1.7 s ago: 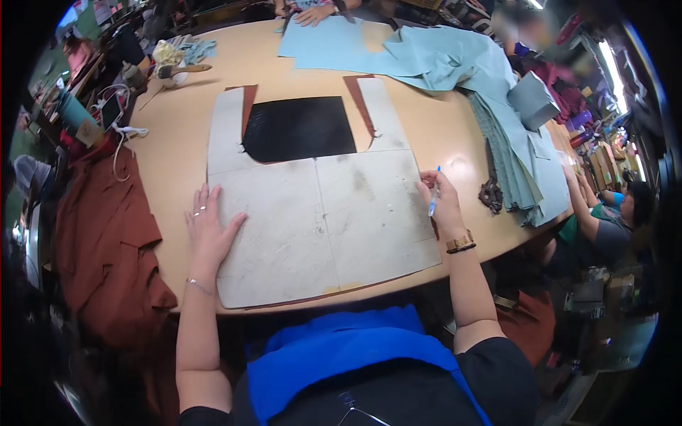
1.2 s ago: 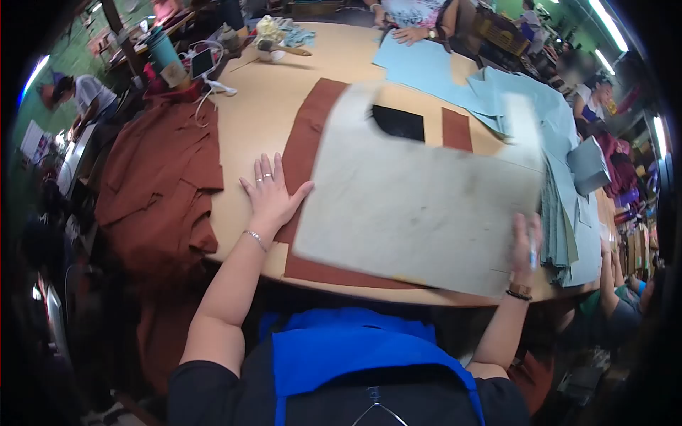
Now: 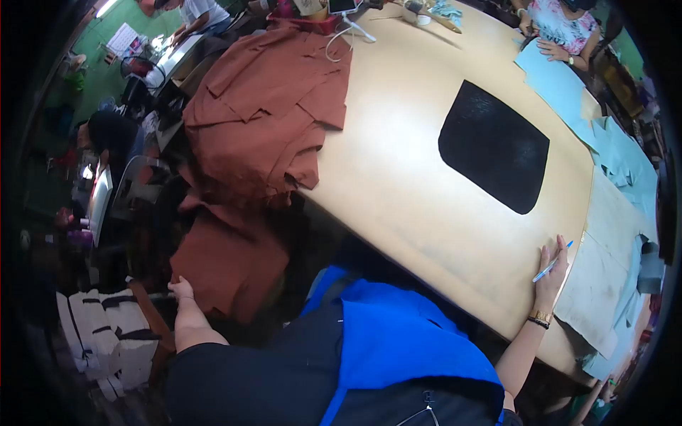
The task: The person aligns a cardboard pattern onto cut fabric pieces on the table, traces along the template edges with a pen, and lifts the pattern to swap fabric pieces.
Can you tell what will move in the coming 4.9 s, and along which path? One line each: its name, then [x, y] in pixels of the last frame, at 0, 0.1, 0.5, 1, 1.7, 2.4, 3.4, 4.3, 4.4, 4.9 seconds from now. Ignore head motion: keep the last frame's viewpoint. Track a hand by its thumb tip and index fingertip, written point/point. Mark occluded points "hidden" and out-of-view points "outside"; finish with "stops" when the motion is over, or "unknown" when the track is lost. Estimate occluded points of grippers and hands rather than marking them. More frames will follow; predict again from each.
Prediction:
blue ballpoint pen: [552, 263] [552, 262] [552, 262] [554, 262] [555, 272] [626, 317] [547, 274] [589, 341] [588, 350] hidden
rust-brown fabric piece: [226, 259] [275, 293] stops
rust-brown fabric piece: [266, 112] [266, 112] [269, 101] [364, 108] [475, 150] [522, 240] [504, 186] [490, 220] [490, 220] [480, 215]
left hand: [179, 275]/[170, 281] [179, 251]/[166, 255] [271, 95]/[267, 81] [464, 140]/[462, 147] [467, 197]/[464, 192] [393, 130]/[406, 126] [415, 194]/[424, 190] [432, 186]/[434, 164] [441, 124]/[438, 114] [458, 83]/[441, 72]
right hand: [547, 248]/[560, 236] [546, 249]/[559, 236] [546, 250]/[560, 239] [549, 250]/[563, 242] [550, 256]/[563, 246] [620, 281]/[622, 279] [546, 266]/[548, 259] [598, 328]/[596, 336] [599, 332]/[598, 336] [604, 315]/[606, 315]

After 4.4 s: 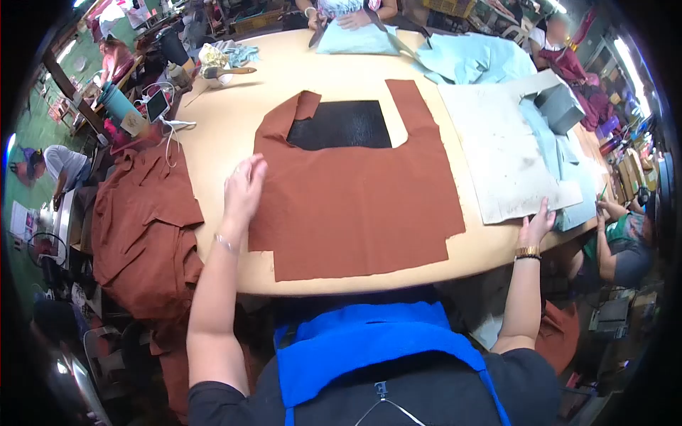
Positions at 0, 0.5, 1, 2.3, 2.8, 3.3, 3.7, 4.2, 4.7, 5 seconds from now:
grey cardboard pattern: [499, 147] [496, 139] [547, 130] [358, 206] stops
blue ballpoint pen: [550, 216] hidden hidden [459, 188] [455, 181] [466, 192] [469, 189] [467, 191] [475, 179] [422, 152]
rust-brown fabric piece: [355, 208] [360, 205] [354, 207] [396, 104] stops
left hand: [264, 166]/[260, 158] [271, 117]/[256, 116] [306, 245]/[290, 209] [265, 203]/[253, 191] [265, 202]/[249, 189] [263, 203]/[251, 188] [261, 202]/[250, 189] [257, 202]/[249, 188] [271, 187]/[262, 171] [339, 165]/[337, 146]
right hand: [545, 196]/[550, 199] [536, 183]/[540, 180] [609, 146]/[601, 133] [437, 181]/[451, 162] [436, 180]/[450, 161] [449, 182]/[454, 170] [448, 181]/[453, 171] [449, 184]/[454, 180] [458, 159]/[453, 158] [403, 140]/[400, 136]

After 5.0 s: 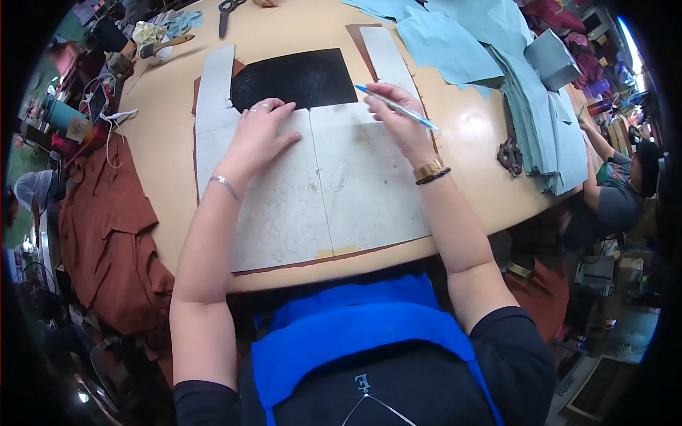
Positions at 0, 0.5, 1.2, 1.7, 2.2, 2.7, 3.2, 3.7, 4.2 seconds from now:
grey cardboard pattern: [321, 176] [320, 181] [328, 182] [323, 189] [313, 189] [316, 184] [320, 178] [326, 190] [327, 187]
blue ballpoint pen: [396, 108] [344, 105] [333, 90] [260, 89] [259, 88] [420, 83] [411, 84] [418, 84] [424, 82]
left hand: [293, 132]/[290, 108] [297, 136]/[292, 111] [276, 150]/[255, 126] [277, 153]/[248, 119] [276, 152]/[251, 122] unknown
right hand: [371, 95]/[367, 89] [319, 109]/[324, 110] [307, 91]/[307, 89] [237, 102]/[243, 101] [240, 101]/[242, 100] [398, 81]/[397, 83] [392, 84]/[392, 85] [394, 85]/[395, 86] [404, 78]/[401, 80]

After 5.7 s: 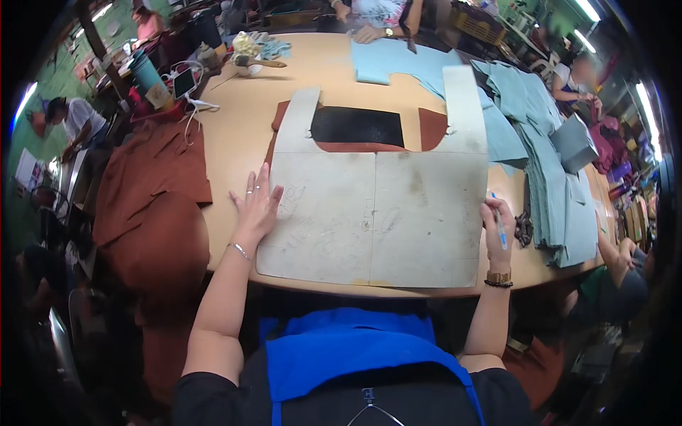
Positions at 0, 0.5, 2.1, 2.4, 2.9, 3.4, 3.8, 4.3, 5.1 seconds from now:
grey cardboard pattern: [374, 211] [373, 214] [498, 151] stops
blue ballpoint pen: [499, 222] [476, 223] [456, 208] [450, 211] [448, 212] [446, 212] [476, 222] [355, 267] [459, 105]
rust-brown fabric piece: [368, 147] [368, 147] [178, 250] [148, 320] [203, 353] stops
rust-brown fabric piece: [151, 202] [151, 202] [151, 202] [151, 202] [151, 202] [191, 205] [314, 215] [315, 213] [375, 143]
right hand: [482, 209]/[483, 201] [458, 216]/[469, 203] [444, 194]/[444, 187] [437, 197]/[438, 192] [436, 198]/[436, 193] [435, 199]/[437, 194] [475, 190]/[466, 184] [347, 271]/[342, 244] [457, 92]/[450, 81]

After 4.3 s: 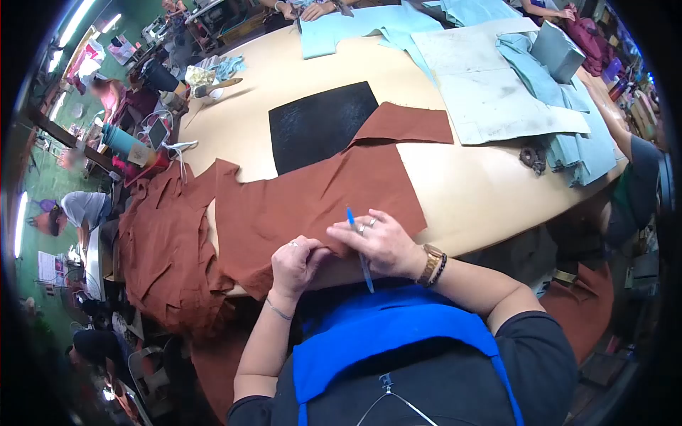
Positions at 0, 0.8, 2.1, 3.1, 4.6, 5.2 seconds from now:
grey cardboard pattern: [480, 85] [480, 85] [480, 85] [480, 85] [480, 85] [487, 61]
blue ballpoint pen: [360, 250] [405, 51] [410, 178] [494, 94] [533, 147] [537, 88]
rust-brown fabric piece: [314, 208] [341, 121] [354, 155] [363, 183] [345, 191] [356, 191]
left hand: [318, 251]/[316, 248] [215, 111]/[211, 110] [350, 195]/[346, 188] [224, 168]/[219, 174] [260, 226]/[248, 214] [290, 229]/[271, 206]
right hand: [354, 256]/[339, 232] [397, 39]/[385, 31] [396, 174]/[398, 163] [445, 75]/[439, 75] [519, 136]/[519, 143] [523, 76]/[523, 72]

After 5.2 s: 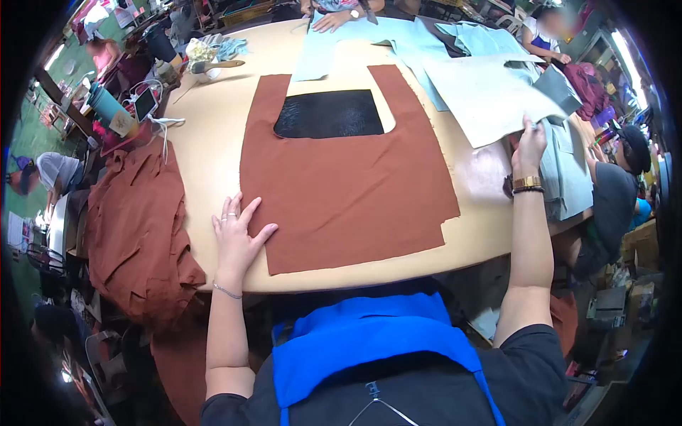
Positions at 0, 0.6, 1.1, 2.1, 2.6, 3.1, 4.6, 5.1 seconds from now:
grey cardboard pattern: [492, 94] [383, 159] [354, 195] [351, 191] [354, 190] [345, 193] [351, 193] [343, 185]
blue ballpoint pen: [536, 128] [503, 160] [470, 188] [454, 181] [464, 185] [471, 183] [371, 133] [348, 114]
rust-brown fabric piece: [343, 197] [385, 92] stops
left hand: [275, 228]/[257, 201] [317, 151]/[323, 140] [255, 206]/[244, 188] [253, 201]/[240, 185] [251, 202]/[241, 186] [252, 203]/[241, 185] [322, 167]/[314, 147] [314, 172]/[293, 142]
right hand: [525, 114]/[526, 110] [505, 82]/[480, 63] [443, 174]/[448, 158] [433, 178]/[446, 162] [445, 177]/[450, 167] [446, 175]/[450, 166] [350, 135]/[354, 136] [328, 115]/[327, 117]

